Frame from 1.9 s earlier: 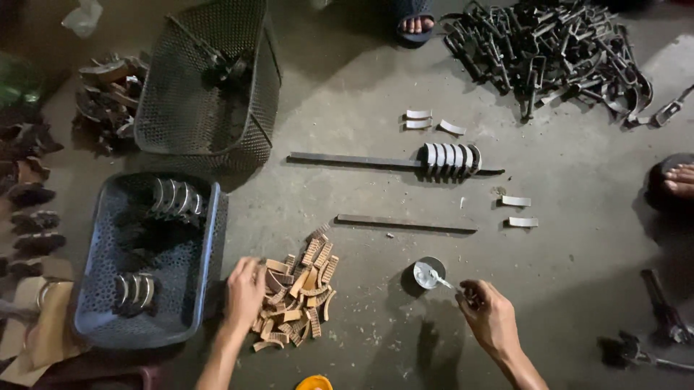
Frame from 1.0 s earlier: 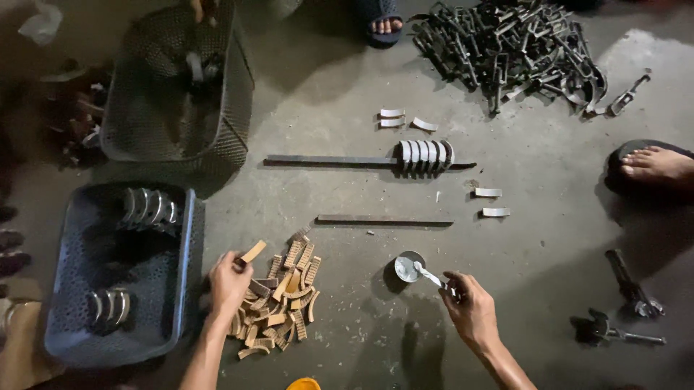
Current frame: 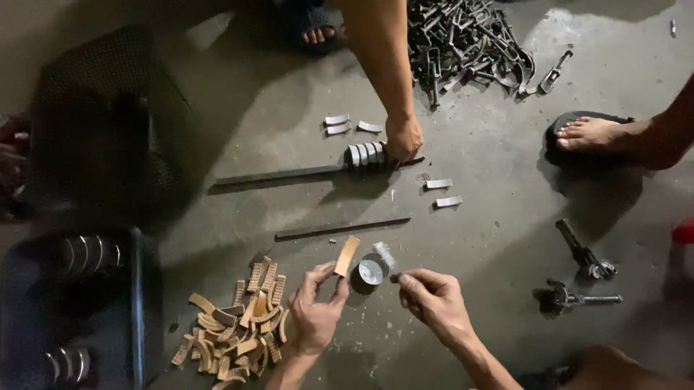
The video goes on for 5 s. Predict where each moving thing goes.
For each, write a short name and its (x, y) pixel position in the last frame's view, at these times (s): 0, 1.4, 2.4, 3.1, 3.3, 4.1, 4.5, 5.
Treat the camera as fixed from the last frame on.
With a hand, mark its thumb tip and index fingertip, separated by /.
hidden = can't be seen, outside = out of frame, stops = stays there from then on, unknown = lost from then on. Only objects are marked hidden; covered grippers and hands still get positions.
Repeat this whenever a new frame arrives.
small metal glue spatula: (395, 273) (371, 258) (384, 270) (419, 250) (408, 298) (403, 281) (382, 280) (385, 270)
curved tan friction lining: (347, 256) (362, 295) (355, 257) (356, 262) (379, 219) (448, 167) stops
left hand: (345, 278)/(331, 272) (357, 279)/(367, 262) (356, 283)/(343, 273) (353, 283)/(344, 271) (371, 239)/(366, 226) (328, 196)/(331, 184) (183, 315)/(192, 290) (254, 301)/(246, 286)
right hand: (403, 278)/(393, 283) (381, 276)/(372, 264) (387, 276)/(382, 277) (423, 265)/(418, 265) (400, 300)/(398, 296) (407, 295)/(407, 288) (388, 291)/(390, 284) (389, 282)/(387, 283)

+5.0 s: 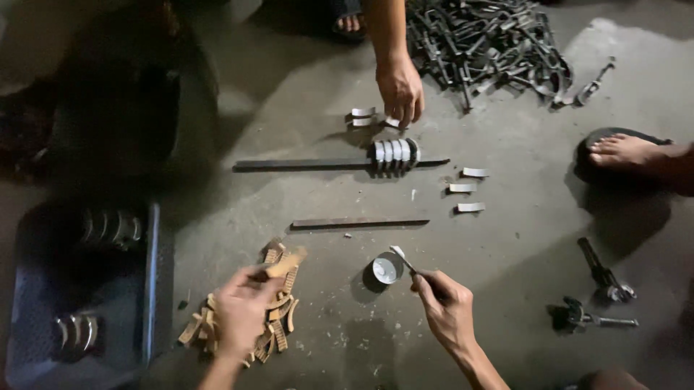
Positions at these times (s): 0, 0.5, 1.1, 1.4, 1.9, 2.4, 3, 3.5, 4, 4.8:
small metal glue spatula: (412, 269) (406, 286) (422, 268) (454, 253) (421, 255) (412, 284) (418, 276) (418, 285) (400, 302) (415, 273)
curved tan friction lining: (286, 263) (392, 265) (390, 270) (390, 291) (400, 288) (389, 265) (390, 268) (341, 196) (405, 115) (401, 124)
left hand: (278, 284)/(272, 267) (386, 289)/(375, 282) (386, 294)/(374, 292) (376, 290)/(381, 271) (396, 312)/(381, 278) (384, 291)/(374, 282) (387, 295)/(374, 284) (335, 217)/(328, 210) (391, 118)/(393, 111) (261, 317)/(255, 294)
right hand: (415, 282)/(412, 282) (414, 291)/(407, 301) (427, 280)/(425, 277) (453, 276)/(448, 267) (421, 277)/(416, 269) (419, 293)/(410, 296) (422, 288)/(421, 278) (427, 303)/(427, 289) (414, 308)/(413, 303) (418, 282)/(422, 275)

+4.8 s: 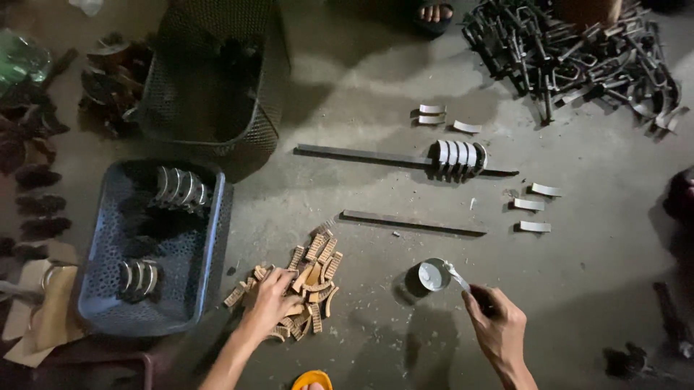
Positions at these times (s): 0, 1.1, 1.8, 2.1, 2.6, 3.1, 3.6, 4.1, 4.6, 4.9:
small metal glue spatula: (465, 286) (474, 284) (504, 270) (445, 265) (477, 268) (471, 298) (493, 272) (452, 316) (471, 293) (464, 294)
curved tan friction lining: hidden (426, 269) (432, 289) (433, 304) (440, 272) (432, 268) (430, 268) (481, 104) (470, 114) (470, 114)
left hand: (299, 298)/(296, 274) (421, 295)/(409, 284) (418, 289)/(426, 270) (429, 291)/(441, 271) (429, 298)/(422, 283) (422, 293)/(414, 282) (417, 287)/(410, 269) (470, 108)/(469, 102) (358, 180)/(347, 185) (307, 275)/(306, 266)
right hand: (467, 297)/(472, 290) (474, 299)/(467, 297) (502, 292)/(497, 281) (456, 291)/(451, 279) (481, 283)/(468, 286) (474, 308)/(469, 304) (498, 289)/(492, 288) (462, 327)/(457, 330) (477, 306)/(472, 305) (467, 308)/(464, 302)

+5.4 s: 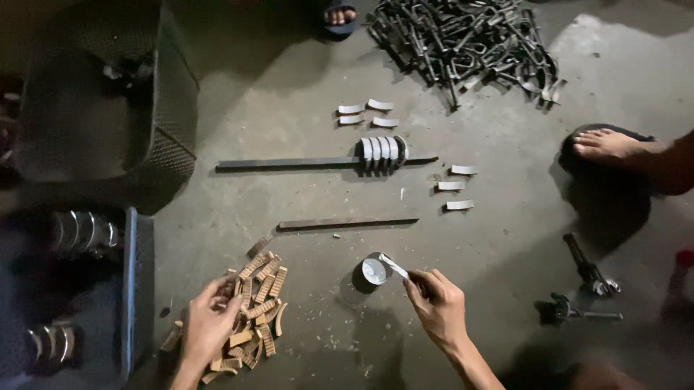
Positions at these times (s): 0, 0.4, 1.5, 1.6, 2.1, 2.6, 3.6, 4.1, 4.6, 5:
small metal glue spatula: (402, 272) (404, 264) (392, 268) (400, 259) (365, 264) (395, 254) (395, 259) (383, 330) (384, 341) (423, 284)
curved tan friction lining: (236, 288) (313, 264) (362, 270) (362, 268) (359, 299) (360, 266) (362, 267) (367, 238) (451, 217) (451, 218)
left hand: (241, 302)/(236, 278) (306, 277)/(299, 267) (361, 293)/(347, 294) (358, 291)/(344, 290) (357, 281)/(367, 265) (354, 289)/(344, 280) (355, 288)/(343, 287) (360, 257)/(356, 240) (437, 222)/(434, 209) (368, 286)/(360, 235)
right hand: (406, 283)/(408, 274) (411, 276)/(405, 274) (394, 280)/(390, 279) (404, 273)/(399, 271) (374, 286)/(368, 273) (397, 268)/(389, 269) (402, 272)/(398, 274) (394, 342)/(391, 339) (397, 353)/(396, 355) (432, 298)/(431, 289)

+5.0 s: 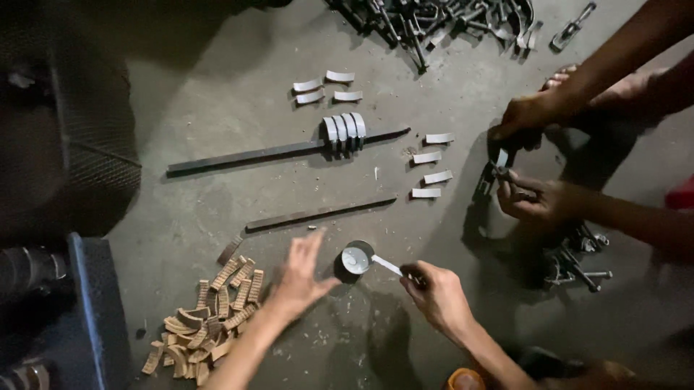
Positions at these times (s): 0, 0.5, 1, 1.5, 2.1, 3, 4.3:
small metal glue spatula: (395, 269) (373, 273) (370, 272) (369, 272) (369, 270) (361, 269) (372, 270)
curved tan friction lining: hidden hidden hidden hidden hidden (255, 306) (228, 284)
pile of tan friction linings: (206, 325) (206, 325) (206, 325) (222, 319) (210, 310) (200, 278) (188, 282)
left hand: (340, 276)/(325, 225) (353, 283)/(349, 242) (351, 285)/(329, 244) (185, 311)/(153, 313) (165, 325)/(136, 314) (225, 288)/(161, 271) (223, 298)/(217, 286)
right hand: (405, 282)/(404, 272) (383, 277)/(387, 284) (376, 277)/(376, 276) (380, 284)/(385, 283) (378, 281)/(385, 282) (368, 279)/(374, 278) (380, 284)/(382, 266)

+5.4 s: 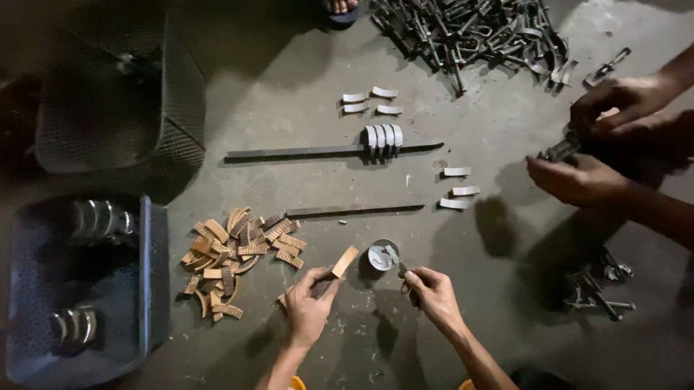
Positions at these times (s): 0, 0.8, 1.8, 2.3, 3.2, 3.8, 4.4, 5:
small metal glue spatula: (400, 266) (405, 262) (391, 241) (410, 247) (412, 252) (395, 305) (401, 279) (394, 268)
curved tan friction lining: (345, 261) (379, 252) (382, 278) (376, 253) (377, 262) (312, 101) (349, 90) (349, 90)
left hand: (342, 283)/(333, 270) (379, 278)/(368, 267) (381, 273)/(386, 257) (373, 279)/(363, 266) (371, 285)/(360, 278) (303, 113)/(300, 103) (297, 142)/(296, 135) (233, 281)/(240, 261)
right hand: (408, 274)/(401, 278) (412, 274)/(408, 273) (398, 264)/(393, 252) (418, 261)/(409, 259) (419, 266)/(416, 264) (407, 319)/(401, 313) (408, 289)/(405, 284) (396, 280)/(396, 271)

